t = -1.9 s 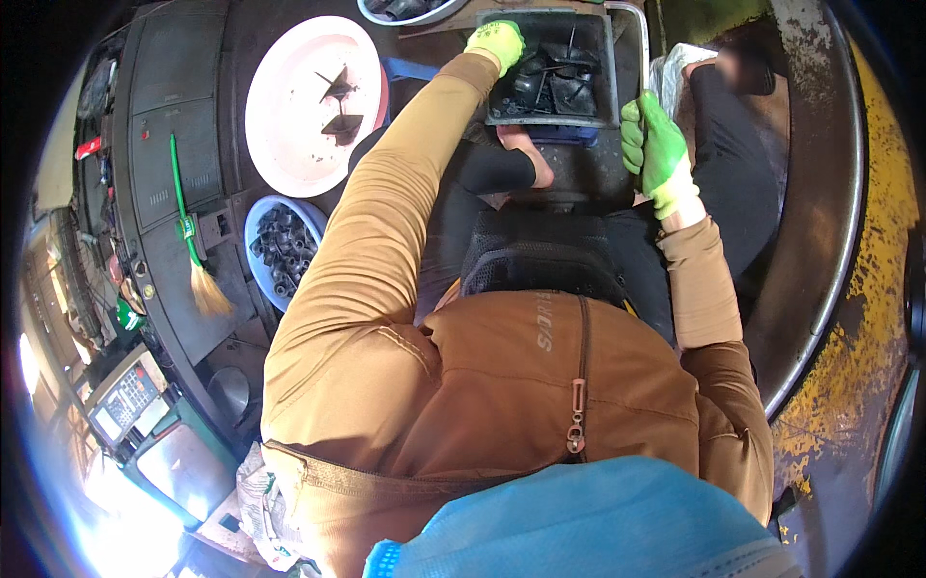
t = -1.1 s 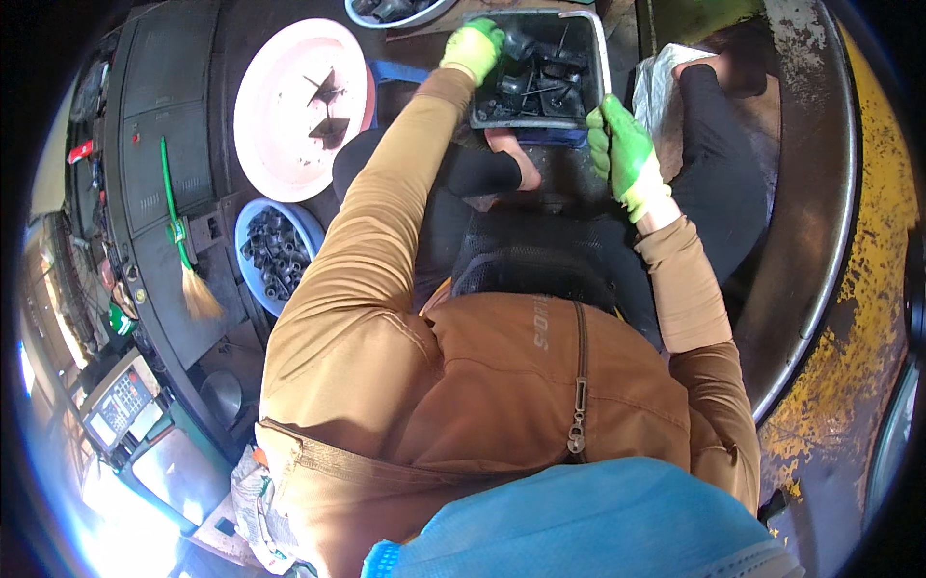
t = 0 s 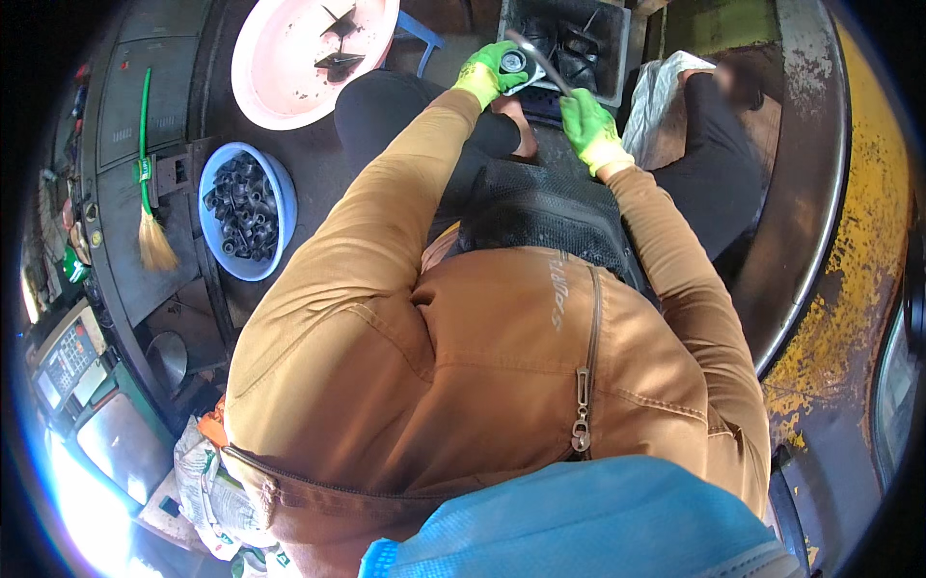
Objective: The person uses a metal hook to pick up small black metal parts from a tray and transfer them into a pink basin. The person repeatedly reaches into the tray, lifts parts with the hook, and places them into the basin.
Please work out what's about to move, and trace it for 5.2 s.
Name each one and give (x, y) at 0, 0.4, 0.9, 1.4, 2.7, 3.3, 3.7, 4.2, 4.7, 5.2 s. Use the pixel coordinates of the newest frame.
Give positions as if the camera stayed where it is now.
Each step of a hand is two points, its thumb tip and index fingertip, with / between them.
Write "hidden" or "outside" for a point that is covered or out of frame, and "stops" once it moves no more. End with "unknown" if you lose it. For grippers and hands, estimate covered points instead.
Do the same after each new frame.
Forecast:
bent metal hook rod: (553, 75) (552, 85) (553, 86) (557, 77) (557, 82) (559, 83) (559, 88) (619, 61) (658, 67) (689, 79)
black square flanged metal part: (517, 65) (514, 66) (517, 63) (519, 64) (521, 66) (522, 67) (522, 66) (486, 31) outside hidden
left hand: (523, 78)/(520, 53) (524, 81)/(520, 54) (528, 78)/(521, 55) (527, 79)/(522, 53) (529, 79)/(523, 54) (526, 83)/(521, 53) (529, 83)/(525, 54) (505, 27)/(495, 23) outside (580, 44)/(578, 30)
right hand: (562, 101)/(566, 101) (561, 101)/(569, 102) (562, 102)/(571, 106) (564, 102)/(573, 105) (568, 107)/(574, 108) (567, 109)/(573, 109) (575, 106)/(583, 110) (620, 115)/(622, 94) (652, 94)/(640, 108) (681, 95)/(663, 104)

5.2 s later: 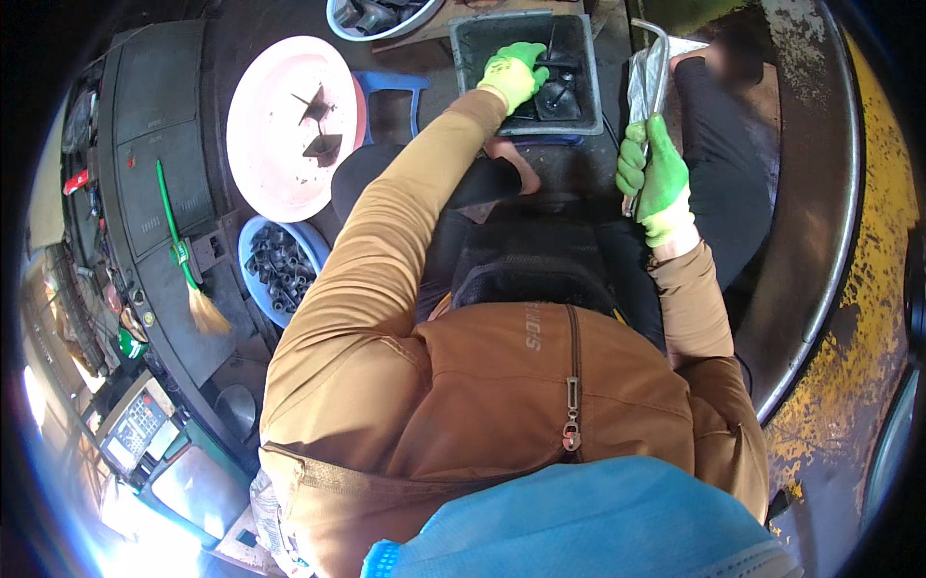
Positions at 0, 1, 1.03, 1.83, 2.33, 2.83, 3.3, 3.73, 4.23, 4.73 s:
bent metal hook rod: (658, 94) (522, 129) stops
black square flanged metal part: (521, 95) (487, 113) (487, 113) (492, 105) stops
left hand: (546, 68)/(541, 52) (479, 125)/(470, 99) (484, 126)/(474, 99) (500, 117)/(487, 93) (501, 118)/(488, 90) (503, 118)/(495, 98) (504, 118)/(489, 91) stops
right hand: (654, 117)/(634, 136) (538, 149)/(551, 148) (538, 148)/(551, 147) (540, 152)/(546, 143) (539, 148)/(550, 142) (538, 157)/(544, 146) (540, 146)/(551, 140) (542, 146)/(551, 140) (543, 148)/(552, 144) (542, 151)/(553, 148)

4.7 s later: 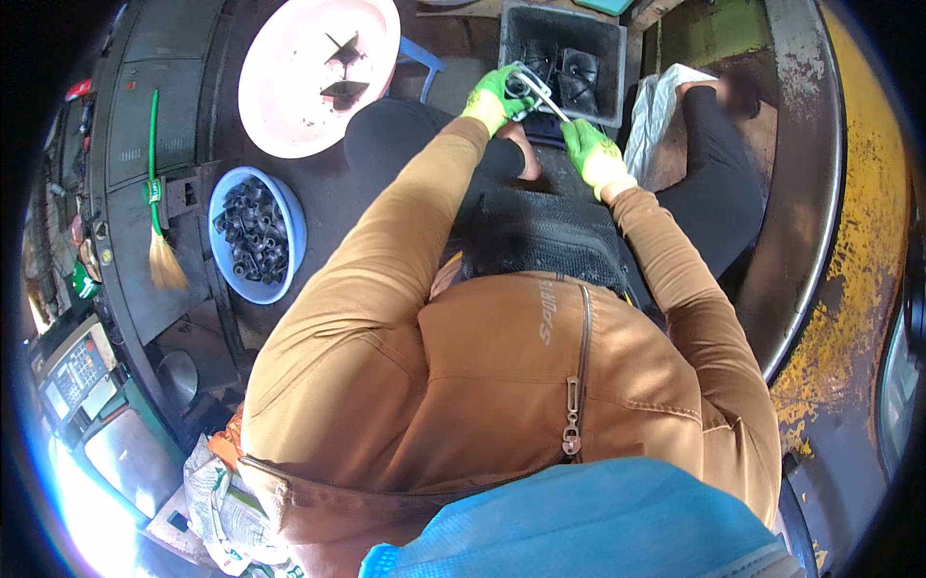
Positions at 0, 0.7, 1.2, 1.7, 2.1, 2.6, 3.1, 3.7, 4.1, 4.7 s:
bent metal hook rod: (554, 108) (653, 85) (711, 91) (687, 86) (581, 86) (545, 99) (558, 87) (554, 98) stops
black square flanged metal part: (521, 88) outside hidden hidden hidden hidden hidden hidden hidden hidden
black square flanged metal part: (577, 94) (577, 94) (577, 94) (574, 91) (523, 78) stops
left hand: (528, 103)/(521, 75) outside (565, 45)/(561, 40) (566, 89)/(569, 84) (504, 69)/(504, 78) (520, 100)/(511, 62) stops
right hand: (564, 131)/(571, 134) (653, 117)/(640, 126) (699, 116)/(683, 126) (678, 111)/(663, 123) (591, 107)/(586, 121) (558, 119)/(566, 124) stops

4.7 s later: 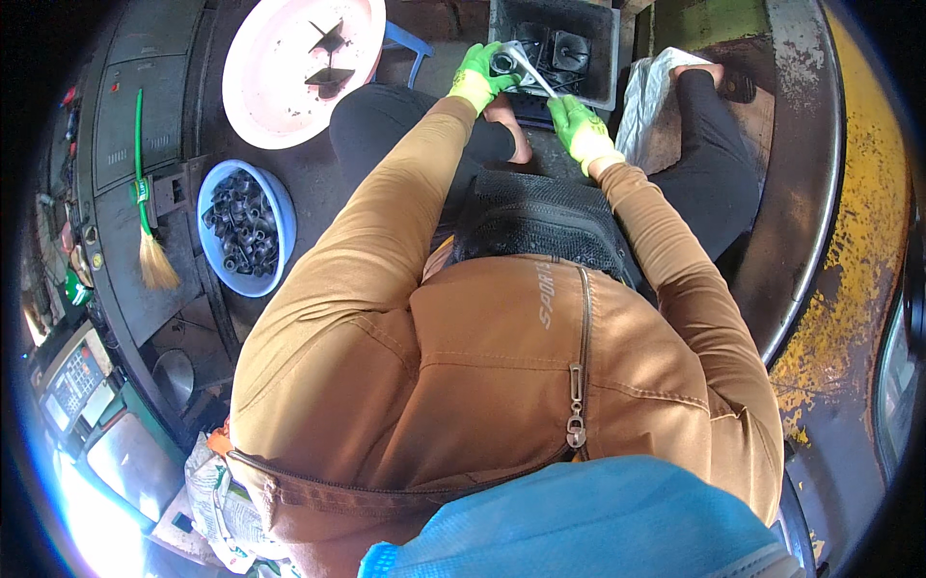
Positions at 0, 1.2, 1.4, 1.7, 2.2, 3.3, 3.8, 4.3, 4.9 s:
bent metal hook rod: (543, 82) (545, 90) (559, 63) (654, 86) (650, 73) (592, 65) (542, 82) stops
black square flanged metal part: (506, 65) (509, 64) (495, 43) outside outside hidden hidden hidden hidden
black square flanged metal part: (570, 52) (570, 52) (570, 52) (570, 52) (570, 52) (519, 49) (510, 56) (505, 64) (506, 65)
left hand: (517, 83)/(505, 50) (515, 83)/(503, 48) (512, 57)/(488, 30) outside outside (498, 39)/(501, 47) (516, 81)/(499, 36) (515, 81)/(499, 48) (517, 82)/(499, 49)
right hand: (553, 104)/(560, 106) (556, 105)/(566, 111) (575, 96)/(578, 100) (649, 120)/(642, 121) (637, 114)/(635, 123) (595, 91)/(583, 101) (553, 103)/(560, 107) stops

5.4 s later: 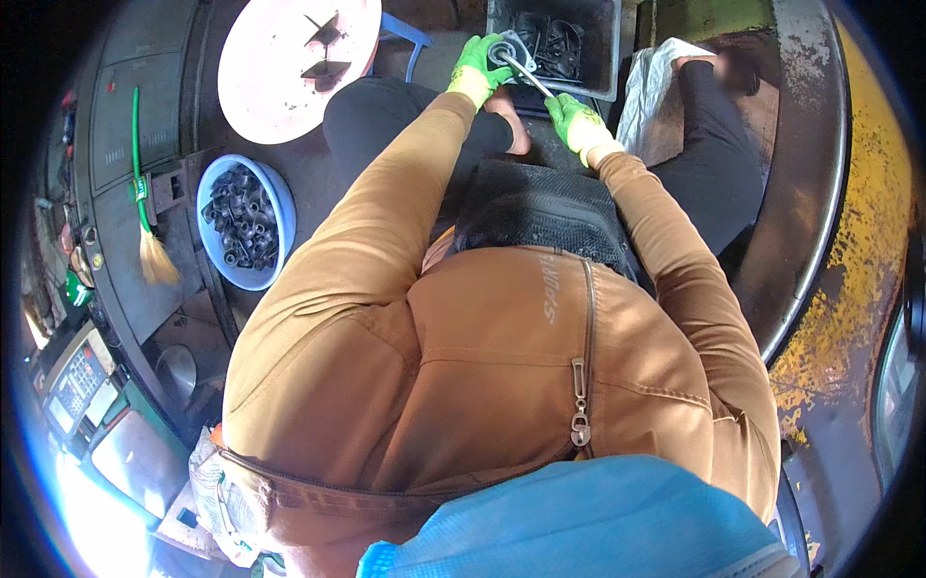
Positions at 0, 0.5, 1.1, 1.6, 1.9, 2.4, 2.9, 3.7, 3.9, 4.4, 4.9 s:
bent metal hook rod: (535, 82) (547, 83) (539, 79) (643, 70) (628, 61) (663, 52) (632, 50) (548, 77) (540, 81) (548, 84) (562, 70)
black square flanged metal part: (508, 53) (509, 54) (509, 54) outside outside hidden hidden hidden hidden hidden hidden
black square flanged metal part: hidden hidden (529, 25) (529, 25) (529, 25) (533, 20) (536, 16) (508, 64) stops
left hand: (515, 74)/(497, 38) (516, 73)/(497, 39) (516, 74)/(499, 39) outside outside (544, 29)/(525, 26) (550, 18)/(540, 8) (489, 89)/(493, 84) (507, 80)/(489, 64) (516, 77)/(507, 58) (517, 77)/(508, 59)
right hand: (549, 101)/(556, 102) (557, 98)/(566, 101) (556, 100)/(565, 105) (640, 104)/(628, 110) (626, 98)/(617, 109) (658, 85)/(642, 97) (630, 77)/(617, 91) (555, 96)/(562, 95) (554, 104)/(562, 104) (560, 101)/(568, 101) (560, 97)/(568, 97)

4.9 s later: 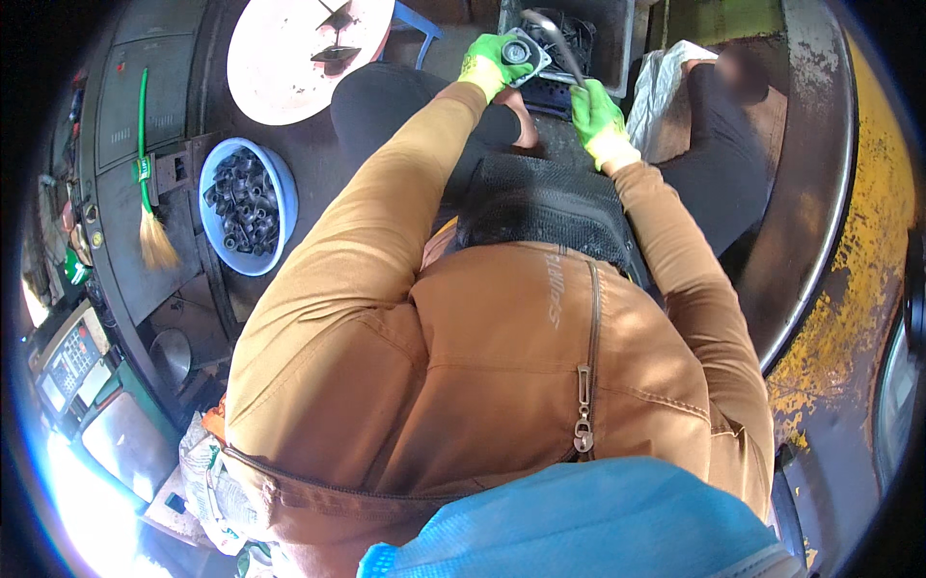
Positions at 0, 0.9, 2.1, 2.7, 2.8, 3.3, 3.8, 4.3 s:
bent metal hook rod: (573, 64) (555, 83) (650, 55) (677, 60) (663, 58) (646, 50) (554, 77) (560, 70)
black square flanged metal part: (521, 56) (521, 53) outside hidden hidden hidden hidden hidden
black square flanged metal part: hidden hidden hidden hidden hidden (534, 20) (516, 52) (522, 50)
left hand: (527, 69)/(519, 51) (531, 69)/(524, 52) outside outside (564, 23)/(572, 18) (531, 27)/(532, 20) (508, 84)/(501, 68) (529, 68)/(524, 41)
right hand: (570, 90)/(577, 91) (564, 98)/(572, 101) (641, 93)/(634, 100) (673, 89)/(653, 100) (661, 87)/(643, 99) (639, 75)/(625, 88) (567, 99)/(574, 108) (571, 92)/(579, 94)

